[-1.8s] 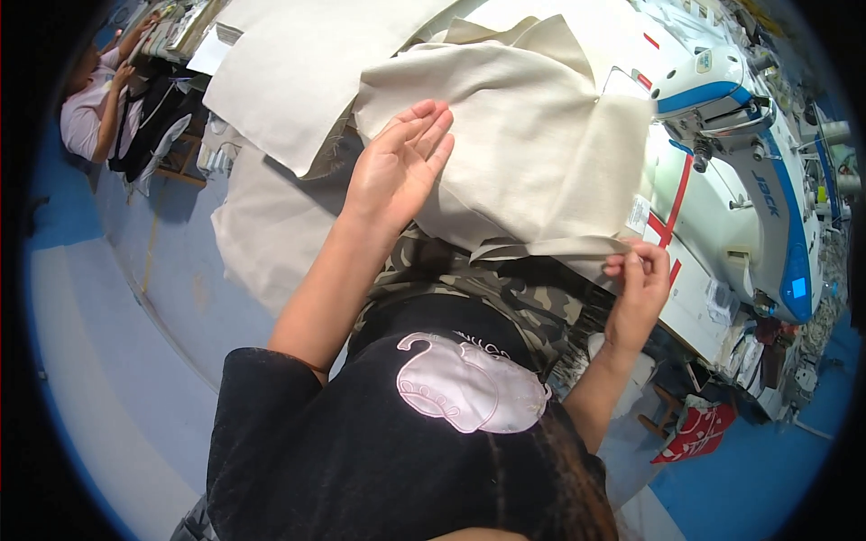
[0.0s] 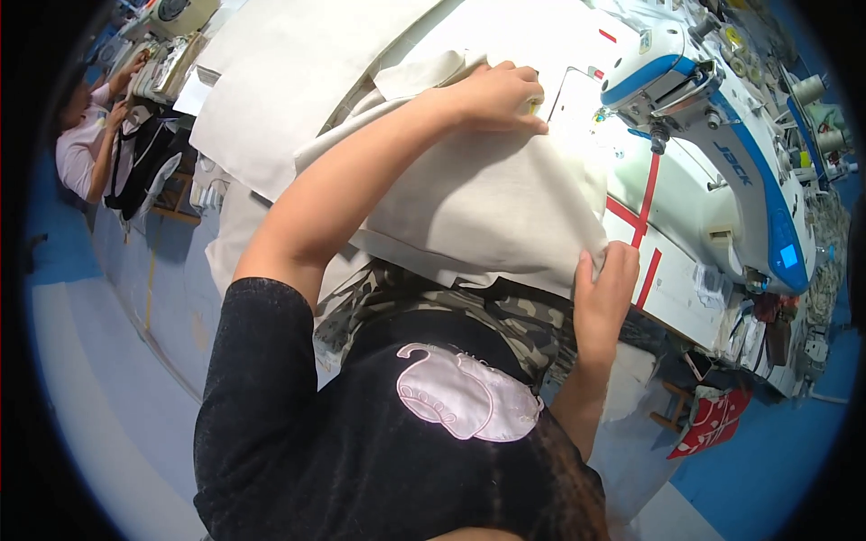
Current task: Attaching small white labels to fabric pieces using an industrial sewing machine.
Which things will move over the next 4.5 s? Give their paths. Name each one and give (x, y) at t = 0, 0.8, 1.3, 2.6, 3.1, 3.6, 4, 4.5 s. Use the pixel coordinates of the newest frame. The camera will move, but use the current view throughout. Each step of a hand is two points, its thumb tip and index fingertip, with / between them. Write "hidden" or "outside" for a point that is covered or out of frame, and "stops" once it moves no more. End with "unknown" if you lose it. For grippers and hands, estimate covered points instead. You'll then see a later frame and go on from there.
beige fabric piece: (474, 189) (261, 255) (141, 361) (274, 255) stops
left hand: (545, 121)/(535, 99) (192, 80)/(218, 25) (67, 360)/(52, 323) (253, 240)/(241, 226) (301, 243)/(284, 224) (349, 239)/(351, 224) (369, 236)/(373, 220) (393, 238)/(399, 223)
right hand: (594, 257)/(608, 246) (650, 16)/outside unknown

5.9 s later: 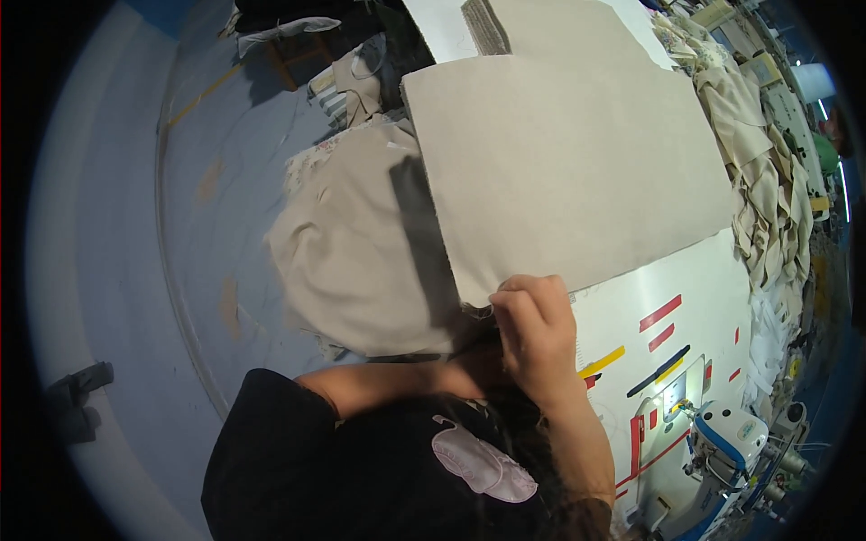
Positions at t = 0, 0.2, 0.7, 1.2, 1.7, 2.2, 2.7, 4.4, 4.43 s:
beige fabric piece with slit: (568, 162) (564, 159) (572, 155) (572, 150) (569, 161) (570, 161) (588, 137) (629, 266) (628, 270)
left hand: (512, 385)/(524, 368) (511, 380)/(524, 369) (490, 349)/(503, 335) (477, 317)/(491, 308) (478, 301)/(487, 307) (457, 288)/(469, 302) (464, 296)/(474, 290) (566, 198)/(589, 202) (569, 202)/(583, 200)
right hand: (503, 315)/(500, 298) (520, 290)/(525, 286) (569, 255)/(566, 257) (563, 268)/(559, 262) (506, 293)/(506, 282) (518, 286)/(519, 281) (578, 252)/(570, 252) (643, 477)/(646, 471) (628, 489)/(631, 481)

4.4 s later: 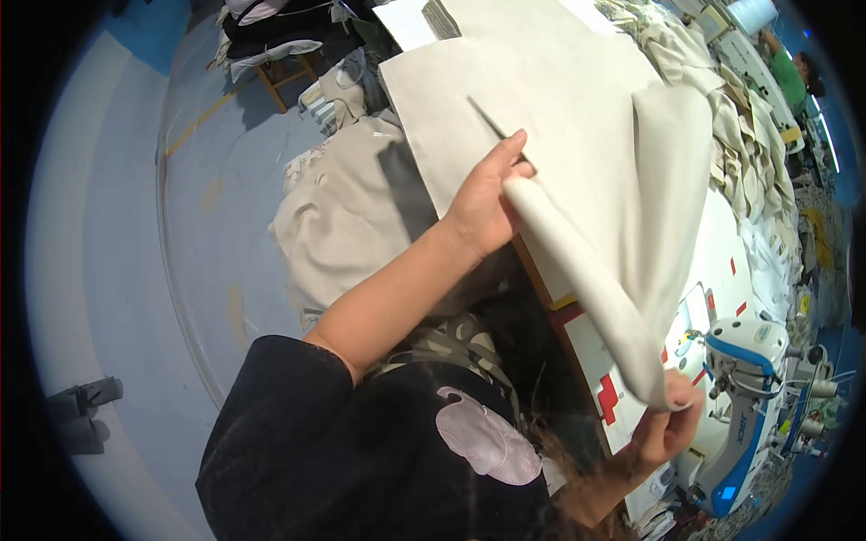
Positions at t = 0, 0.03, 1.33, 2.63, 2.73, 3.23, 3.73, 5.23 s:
beige fabric piece with slit: (602, 203) (603, 208) (641, 281) (623, 273) (623, 273) (621, 272) (631, 287) (626, 288)
left hand: (520, 131)/(547, 142) (522, 133)/(542, 142) (558, 343)/(601, 317) (579, 255)/(576, 261) (577, 246)/(574, 258) (572, 256)/(573, 257) (601, 254)/(592, 249) (635, 350)/(627, 341)
right hand: (661, 395)/(663, 391) (649, 414)/(651, 407) (615, 284)/(610, 304) (614, 283)/(610, 276) (618, 281)/(610, 280) (612, 281)/(606, 284) (582, 288)/(584, 260) (598, 390)/(615, 376)

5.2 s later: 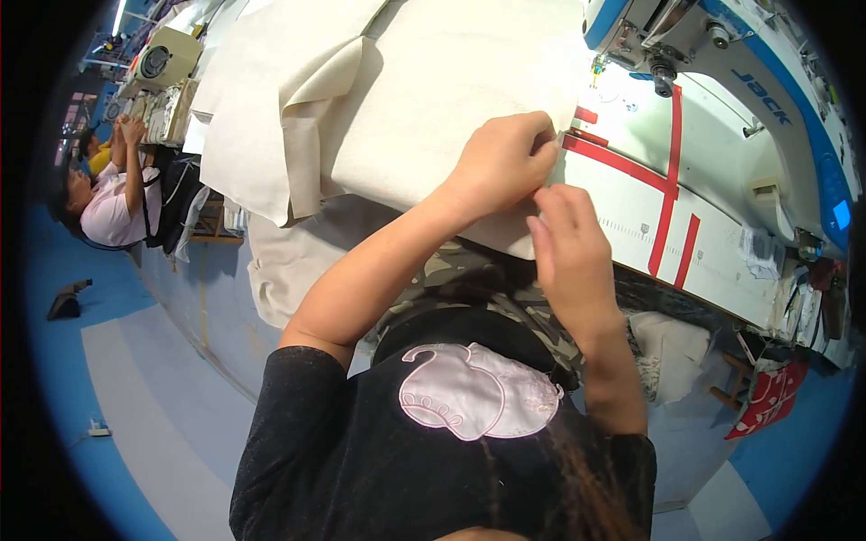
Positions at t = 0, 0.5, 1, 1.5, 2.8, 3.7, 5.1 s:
beige fabric piece with slit: (453, 108) (463, 111) (453, 117) (462, 103) (466, 105) (444, 130) (540, 149)
left hand: (552, 145)/(542, 144) (554, 148)/(545, 152) (551, 144)/(546, 149) (538, 124)/(532, 137) (441, 127)/(438, 132) (298, 130)/(309, 127) (522, 123)/(527, 71)
right hand: (538, 220)/(535, 191) (555, 206)/(563, 183) (562, 231)/(565, 198) (576, 181)/(566, 154) (553, 167)/(548, 123) (589, 176)/(572, 147) (575, 268)/(599, 202)

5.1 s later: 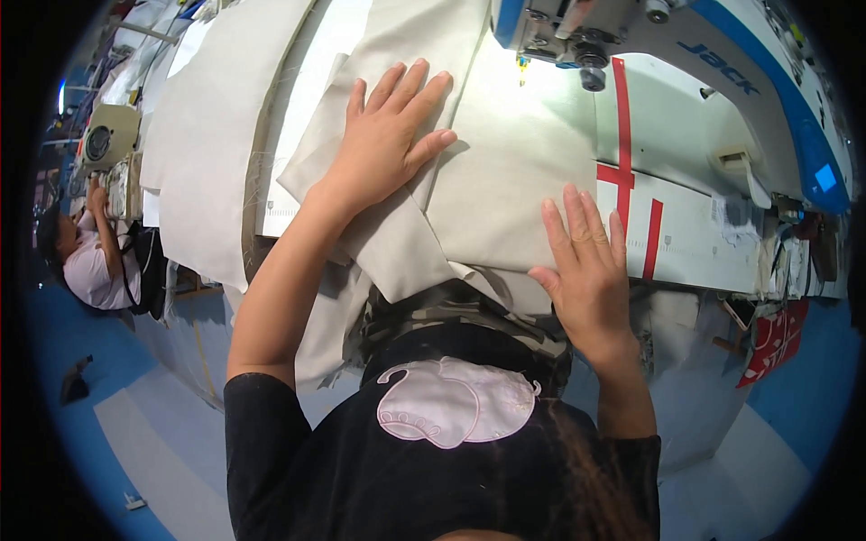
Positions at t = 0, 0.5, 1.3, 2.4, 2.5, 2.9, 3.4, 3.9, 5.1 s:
beige fabric piece with slit: (474, 162) (485, 157) (486, 161) (486, 152) (485, 153) (484, 154) (469, 154) (474, 143) (474, 143)
left hand: (452, 137)/(447, 80) (421, 91)/(424, 51) (425, 124)/(440, 83) unknown
right hand: (535, 275)/(547, 206) (540, 273)/(560, 209) (543, 275)/(568, 210) (541, 274)/(568, 209) (540, 275)/(567, 210) (544, 274)/(571, 210) (579, 271)/(596, 214) (632, 93)/(631, 75) outside

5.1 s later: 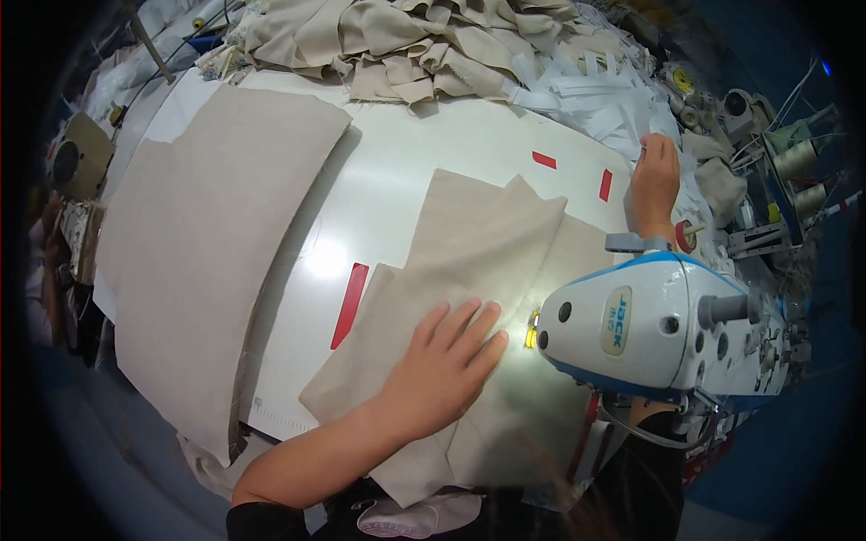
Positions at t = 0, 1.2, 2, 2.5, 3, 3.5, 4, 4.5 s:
beige fabric piece with slit: (467, 331) (467, 331) (467, 331) (467, 331) (467, 331) (456, 356) (467, 354) (466, 355)
white label strip: hidden (662, 415) (514, 400) (510, 395) (505, 399) stops
left hand: (471, 370)/(505, 336) (490, 364)/(512, 321) (490, 369)/(507, 323) (488, 371)/(509, 331) (489, 373)/(514, 332) (466, 446)/(494, 408) (455, 442)/(487, 407) (454, 443)/(485, 408)
right hand: (645, 157)/(644, 140) (641, 416)/(652, 407) (523, 413)/(516, 393) (519, 409)/(513, 389) (518, 439)/(510, 415) (511, 466)/(508, 451) (497, 486)/(497, 470) (498, 482)/(500, 468)

